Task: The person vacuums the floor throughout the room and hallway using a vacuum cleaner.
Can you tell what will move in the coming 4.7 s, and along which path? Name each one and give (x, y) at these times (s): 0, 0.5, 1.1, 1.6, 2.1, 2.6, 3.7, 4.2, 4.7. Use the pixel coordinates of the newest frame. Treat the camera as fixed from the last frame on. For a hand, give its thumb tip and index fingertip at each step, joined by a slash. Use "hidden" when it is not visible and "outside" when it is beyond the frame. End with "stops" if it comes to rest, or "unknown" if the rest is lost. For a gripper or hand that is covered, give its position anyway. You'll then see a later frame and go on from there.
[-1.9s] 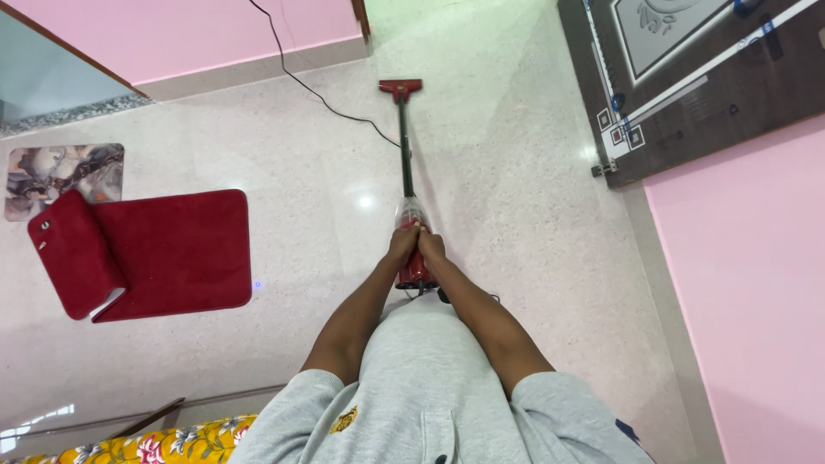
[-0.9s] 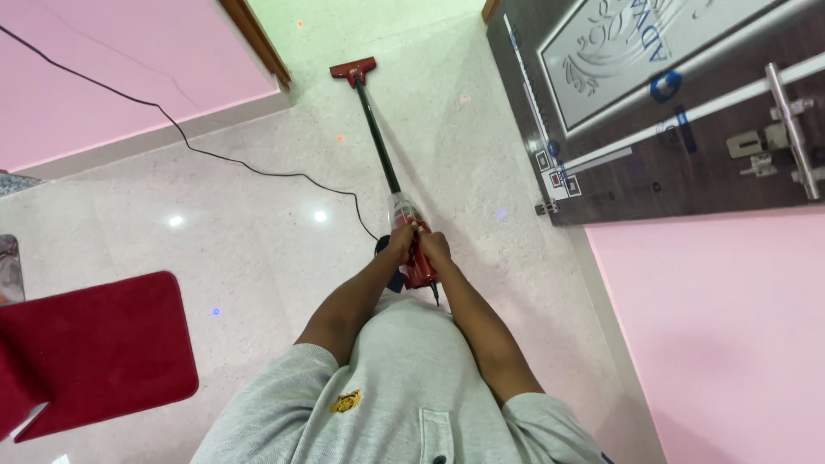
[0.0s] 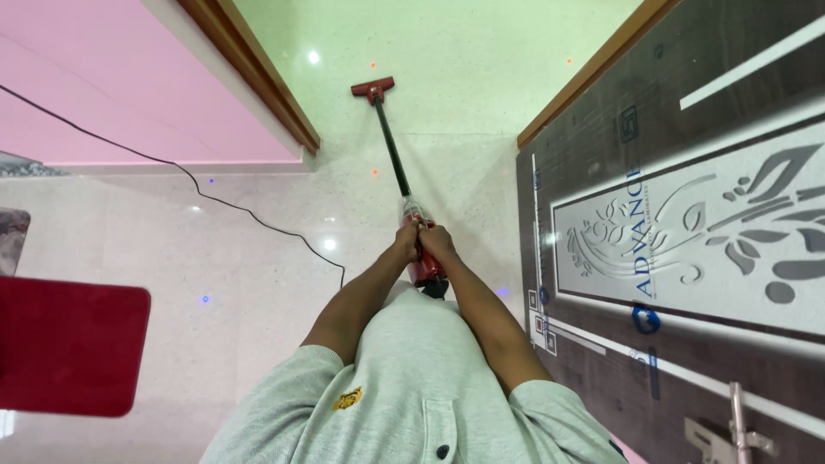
red and black corded stick vacuum cleaner: (409, 200) (428, 150) (415, 48) outside outside outside outside outside outside
left hand: (420, 216)/(432, 219) (454, 165)/(457, 175) (444, 60)/(447, 57) outside outside outside outside outside outside
right hand: (419, 224)/(426, 237) (443, 180)/(451, 191) (441, 62)/(442, 75) outside/(434, 13) outside outside outside outside outside

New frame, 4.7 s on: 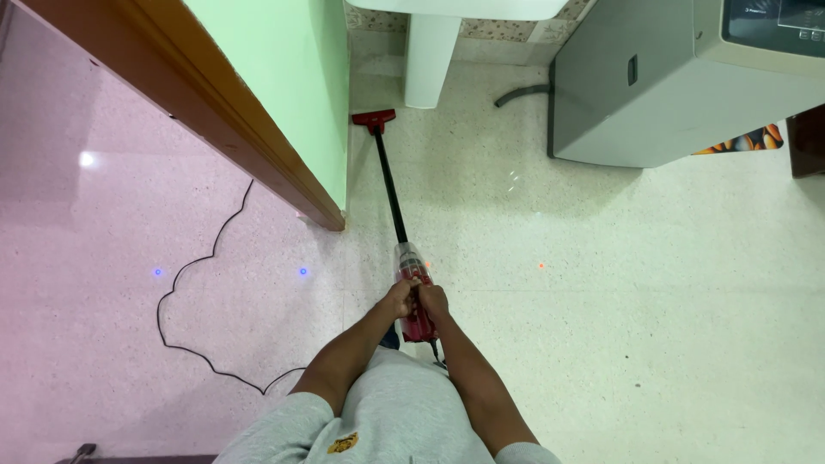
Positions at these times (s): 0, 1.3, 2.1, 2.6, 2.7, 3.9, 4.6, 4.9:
red and black corded stick vacuum cleaner: (404, 245) (473, 318) (479, 262) (480, 216) (477, 212) (515, 183) (492, 203) (482, 206)
left hand: (422, 273)/(429, 282) (494, 351)/(497, 362) (488, 299)/(489, 306) (483, 240)/(479, 253) (480, 238)/(473, 254) (525, 210)/(515, 223) (499, 234)/(489, 248) (490, 234)/(481, 250)
right hand: (417, 277)/(415, 294) (490, 356)/(482, 371) (487, 306)/(479, 322) (472, 252)/(463, 265) (469, 250)/(460, 263) (529, 214)/(511, 233) (502, 235)/(484, 249) (494, 238)/(472, 247)

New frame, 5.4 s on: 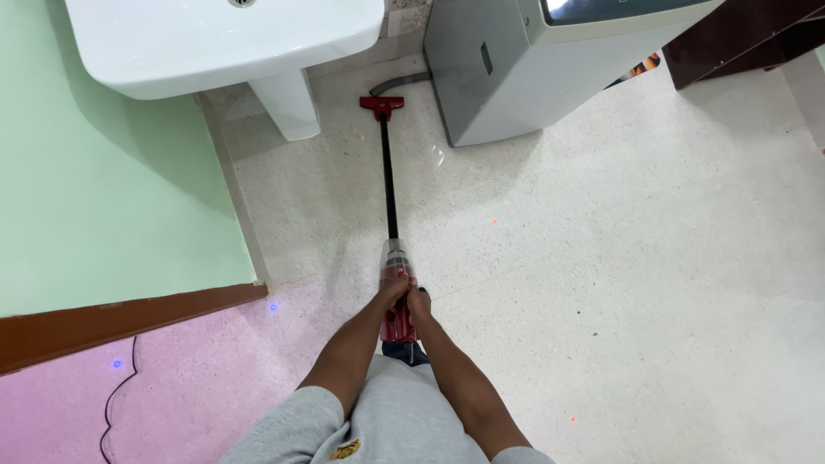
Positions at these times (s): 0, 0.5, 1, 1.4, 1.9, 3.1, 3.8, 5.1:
red and black corded stick vacuum cleaner: (393, 241) (397, 239) (373, 261) (360, 287) (376, 330) (394, 332) (405, 406) outside
left hand: (409, 269)/(405, 277) (412, 271)/(408, 278) (383, 292)/(379, 300) (371, 317)/(367, 324) (391, 362)/(394, 381) (400, 361)/(403, 382) (403, 449)/outside outside
right hand: (413, 277)/(403, 289) (407, 277)/(398, 287) (381, 301)/(368, 316) (365, 328)/(357, 342) (384, 379)/(379, 395) (390, 377)/(380, 390) (393, 447)/(380, 456) outside

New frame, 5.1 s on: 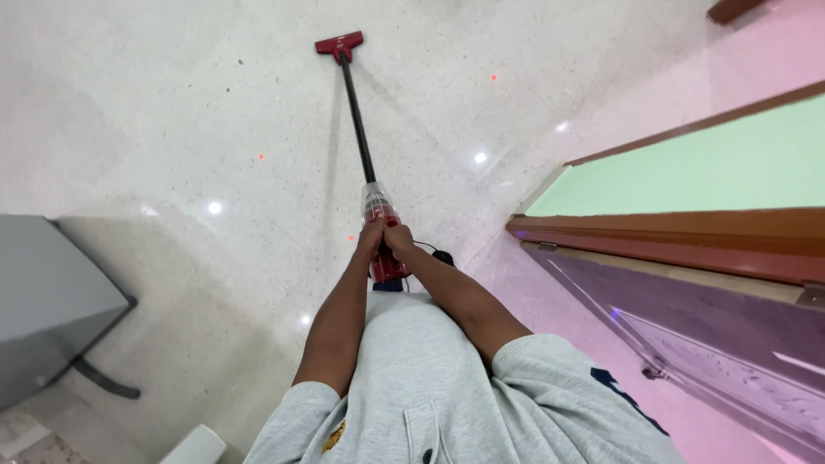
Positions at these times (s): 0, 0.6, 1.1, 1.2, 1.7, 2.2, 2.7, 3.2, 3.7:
red and black corded stick vacuum cleaner: (371, 186) (389, 130) (444, 64) (460, 59) (530, 37) (536, 1) (557, 45) (557, 97) (544, 112)
left hand: (383, 209)/(389, 220) (390, 154)/(396, 169) (430, 90)/(426, 107) (442, 85)/(436, 101) (504, 46)/(491, 60) outside/(507, 8) (536, 66)/(519, 81) (534, 128)/(524, 142) (524, 138)/(515, 154)
right hand: (379, 225)/(379, 231) (382, 167)/(376, 177) (420, 87)/(407, 100) (432, 81)/(419, 93) (494, 37)/(479, 50) (492, 8)/(479, 24) (526, 60)/(502, 68) (532, 120)/(516, 124) (522, 128)/(501, 144)

